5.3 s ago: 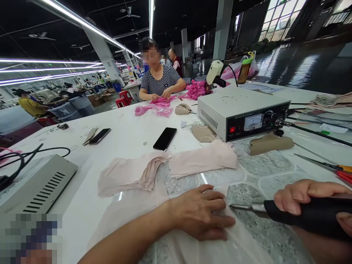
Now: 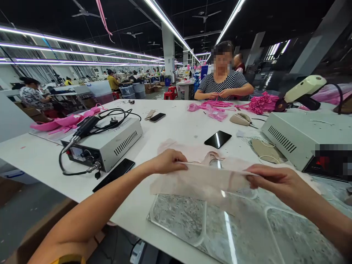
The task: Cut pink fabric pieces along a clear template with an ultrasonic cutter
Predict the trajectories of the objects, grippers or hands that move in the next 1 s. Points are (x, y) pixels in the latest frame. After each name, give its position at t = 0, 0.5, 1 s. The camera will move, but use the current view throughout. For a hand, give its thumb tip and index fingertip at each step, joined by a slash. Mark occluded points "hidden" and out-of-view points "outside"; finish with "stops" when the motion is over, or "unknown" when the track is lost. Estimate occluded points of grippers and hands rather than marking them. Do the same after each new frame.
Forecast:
pale pink fabric piece: (206, 182) (196, 183) (197, 184)
left hand: (187, 168)/(186, 169) (169, 181)/(172, 186) (170, 188)/(175, 186)

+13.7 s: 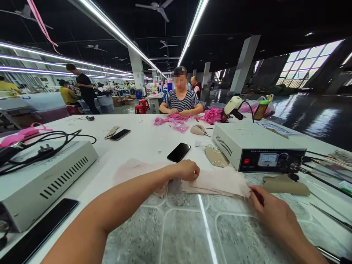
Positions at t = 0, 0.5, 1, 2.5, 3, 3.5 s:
pale pink fabric piece: (221, 181) (229, 182) (233, 182) (218, 223) (210, 225) (207, 223)
left hand: (200, 180)/(199, 175) (220, 197)/(215, 181) (223, 197)/(219, 188) (191, 260)/(203, 240) (179, 256)/(190, 240) (215, 257)/(224, 235)
right hand: (251, 193)/(248, 192) (253, 191)/(248, 183) unknown

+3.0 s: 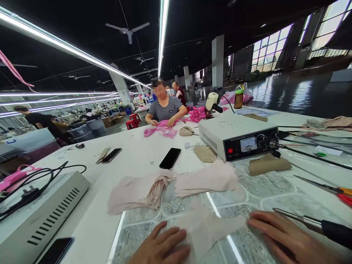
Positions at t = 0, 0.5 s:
left hand: outside/(189, 248) (214, 259)/(220, 233)
right hand: (264, 237)/(247, 221) (253, 231)/(239, 213)

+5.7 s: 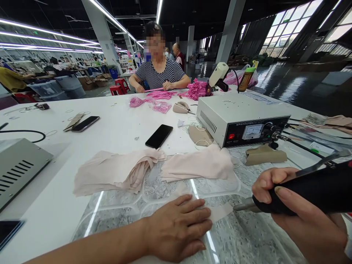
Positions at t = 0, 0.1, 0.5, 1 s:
black handheld ultrasonic cutter: hidden hidden (299, 193) (287, 198)

